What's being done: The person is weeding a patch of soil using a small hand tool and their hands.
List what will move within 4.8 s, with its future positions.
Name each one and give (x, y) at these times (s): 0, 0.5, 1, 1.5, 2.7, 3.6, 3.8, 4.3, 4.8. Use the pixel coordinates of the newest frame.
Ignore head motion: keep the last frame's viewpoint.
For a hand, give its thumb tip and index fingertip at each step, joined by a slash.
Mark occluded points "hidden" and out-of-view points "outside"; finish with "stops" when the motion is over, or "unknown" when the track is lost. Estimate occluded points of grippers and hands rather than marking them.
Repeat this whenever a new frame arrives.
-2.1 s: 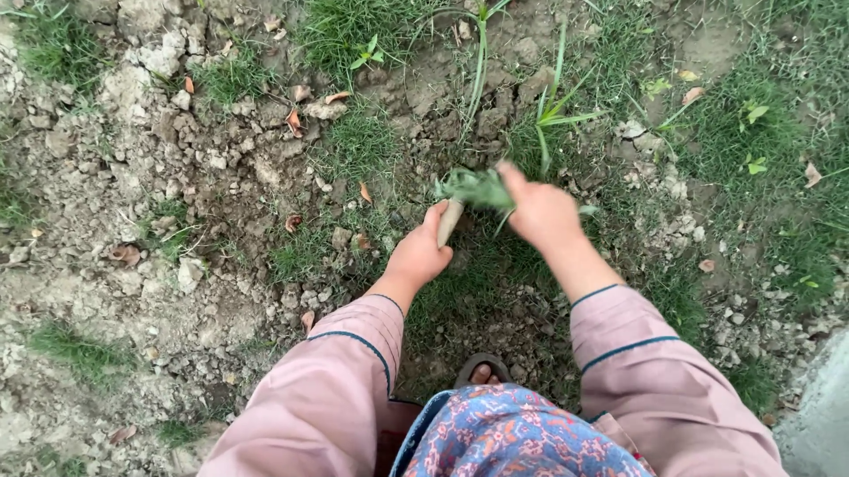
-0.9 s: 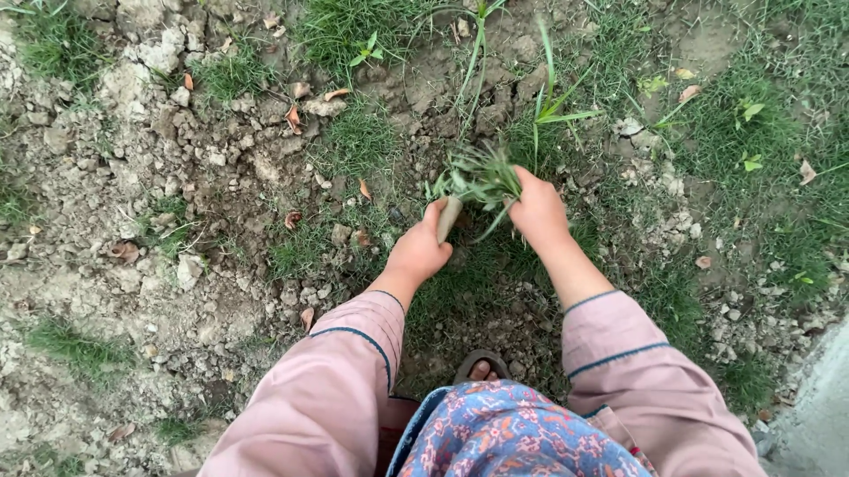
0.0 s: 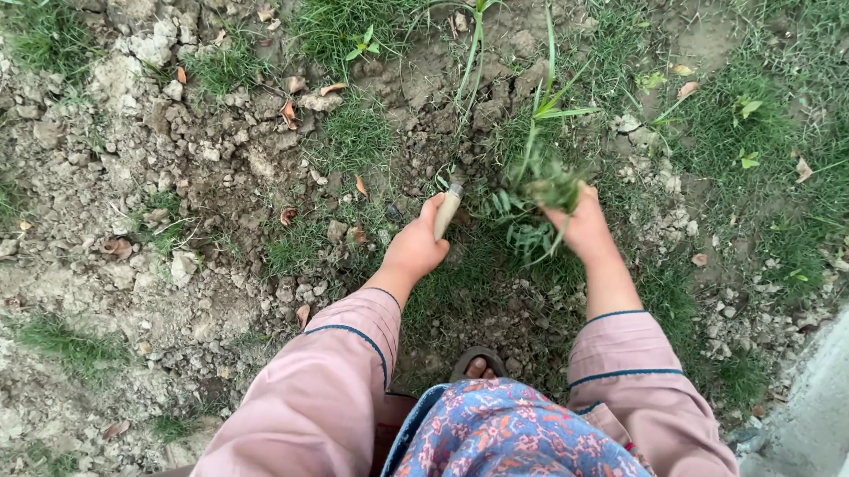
bunch of green weeds: (541, 201) (481, 173) (492, 228) (487, 174) (466, 177) (575, 166) (581, 170) (600, 171) (537, 110)
right hand: (544, 201)/(539, 193) (513, 167)/(500, 155) (514, 219)/(504, 208) (519, 172)/(503, 155) (499, 187)/(483, 139) (577, 139)/(564, 150) (586, 148)/(573, 154) (588, 148)/(578, 159) (525, 121)/(543, 108)

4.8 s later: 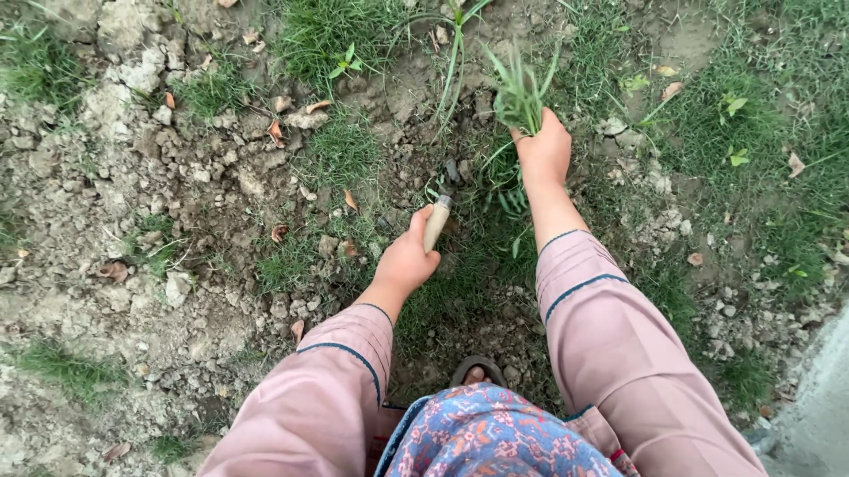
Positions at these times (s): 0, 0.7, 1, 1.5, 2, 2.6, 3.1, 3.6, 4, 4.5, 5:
hand trowel with wooden handle: (440, 212) (441, 208) (441, 207) (455, 153) (450, 201) (453, 177) (443, 179) (446, 180) (434, 218) (463, 199) (463, 193)
bunch of green weeds: (521, 117) (514, 116) (518, 112) (516, 107) (533, 107) (509, 111) (525, 104) (532, 107) (534, 106) (532, 101) (530, 100)
left hand: (431, 254)/(426, 206) (430, 253)/(425, 204) (431, 254)/(427, 204) (464, 205)/(457, 174) (436, 250)/(439, 198) (443, 223)/(442, 174) (416, 224)/(428, 176) (428, 223)/(435, 173) (423, 256)/(409, 265) (462, 261)/(439, 233) (460, 254)/(438, 225)
right hand: (510, 127)/(527, 115) (530, 140)/(534, 127) (528, 136)/(535, 126) (519, 129)/(532, 124) (521, 127)/(533, 118) (512, 131)/(530, 119) (518, 128)/(530, 117) stops

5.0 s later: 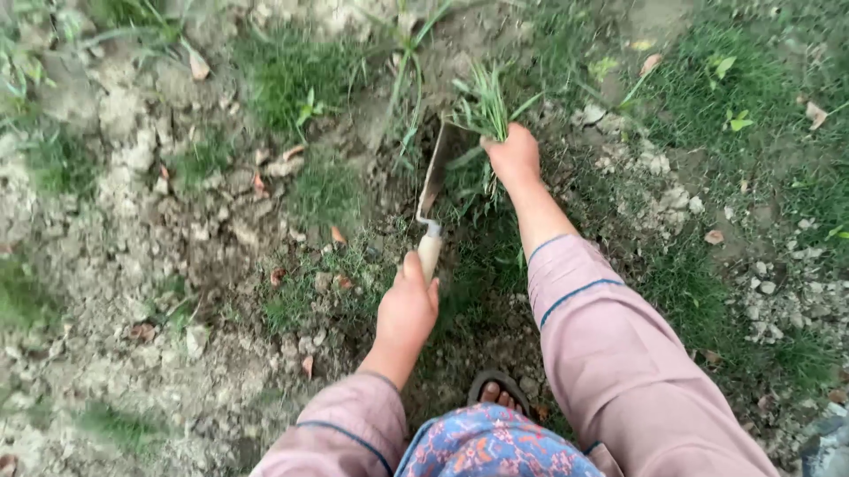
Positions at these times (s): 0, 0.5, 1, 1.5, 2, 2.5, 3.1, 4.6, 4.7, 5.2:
hand trowel with wooden handle: (430, 221) (429, 214) (430, 210) (424, 205) (411, 191) (400, 207) (431, 166) (319, 308) (297, 321) (306, 296)
bunch of green weeds: (490, 117) (491, 117) (481, 123) (480, 126) (496, 110) (551, 114) (613, 165) (409, 132) (402, 135) (521, 168)
left hand: (436, 281)/(411, 256) (431, 270)/(406, 242) (428, 261)/(405, 237) (422, 254)/(400, 229) (418, 252)/(392, 226) (397, 266)/(374, 239) (435, 249)/(406, 212) (300, 370)/(286, 374) (283, 383)/(270, 390) (295, 354)/(282, 368)
right hand: (483, 139)/(494, 135) (481, 140)/(493, 136) (486, 145)/(496, 135) (488, 154)/(498, 142) (487, 133)/(494, 123) (528, 128)/(532, 118) (598, 156)/(596, 161) (411, 157)/(429, 147) (417, 154)/(427, 145) (514, 149)/(511, 153)

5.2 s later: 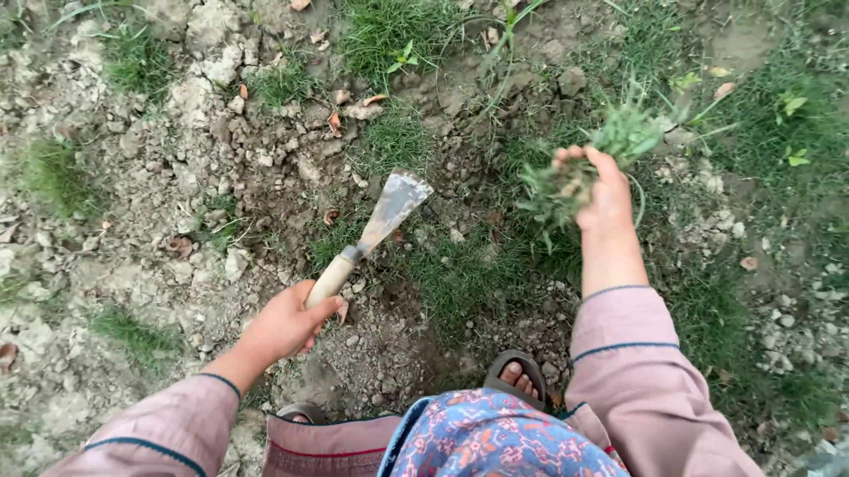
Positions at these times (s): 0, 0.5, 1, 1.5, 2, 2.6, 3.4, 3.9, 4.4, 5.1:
hand trowel with wooden handle: (359, 249) (373, 241) (362, 232) (374, 230) (371, 227) (355, 232) (292, 193) (320, 171) (392, 163) (416, 177)
bunch of green weeds: (590, 166) (614, 180) (663, 216) (561, 176) (609, 210) (504, 219) (742, 256) (790, 475) outside outside
left hand: (341, 303)/(324, 315) (355, 293)/(340, 303) (350, 283)/(336, 293) (360, 280)/(344, 291) (358, 277)/(346, 287) (348, 281)/(337, 291) (276, 257)/(264, 261) (293, 221)/(286, 226) (355, 203)/(346, 211) (406, 211)/(399, 213)
right hand: (589, 146)/(583, 149) (594, 182)/(591, 196) (650, 203)/(644, 209) (558, 194)/(578, 185) (594, 204)/(588, 201) (488, 234)/(495, 244) (703, 261)/(714, 269) unknown

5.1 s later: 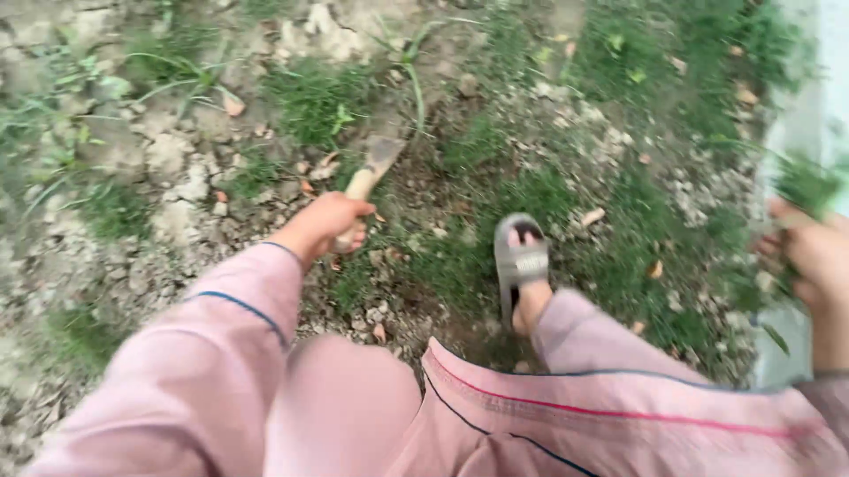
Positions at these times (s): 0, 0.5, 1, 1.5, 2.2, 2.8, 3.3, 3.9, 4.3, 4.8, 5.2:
hand trowel with wooden handle: (367, 178) (407, 146) (418, 128) (421, 125) (439, 142) (432, 122) (428, 132) (426, 120) stops
bunch of green weeds: (804, 196) (427, 120) (427, 107) (423, 87) (433, 111) (425, 98) (427, 103) (513, 35) (482, 6) outside (399, 21)
left hand: (372, 208)/(367, 214) (423, 166)/(417, 173) (436, 144)/(425, 147) (440, 123)/(439, 132) (454, 142)/(452, 147) (455, 136)/(452, 139) (448, 149)/(435, 144) stops
right hand: (775, 213)/(776, 229) (421, 147)/(421, 169) (417, 123)/(416, 150) (412, 103)/(412, 122) (424, 126)/(427, 142) (418, 120)/(420, 137) (423, 122)/(431, 138) (498, 40)/(495, 49) (469, 19)/(472, 14) outside (418, 17)/outside

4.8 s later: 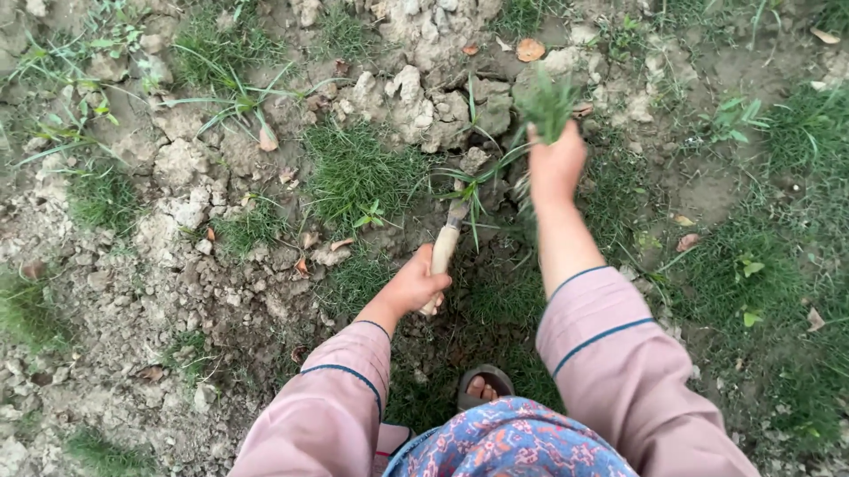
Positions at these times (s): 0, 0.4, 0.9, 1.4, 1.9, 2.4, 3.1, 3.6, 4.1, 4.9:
bunch of green weeds: (547, 117) (466, 137) (465, 141) (465, 148) (472, 141) (520, 88) (549, 114) (522, 110) (508, 110) (502, 108)
right hand: (525, 133)/(535, 128) (487, 143)/(476, 118) (482, 133)/(481, 133) (487, 141)/(487, 142) (500, 136)/(497, 135) (509, 115)/(510, 114) (539, 125)/(545, 125) (519, 134)/(546, 138) (509, 149)/(538, 127) (513, 141)/(530, 134)

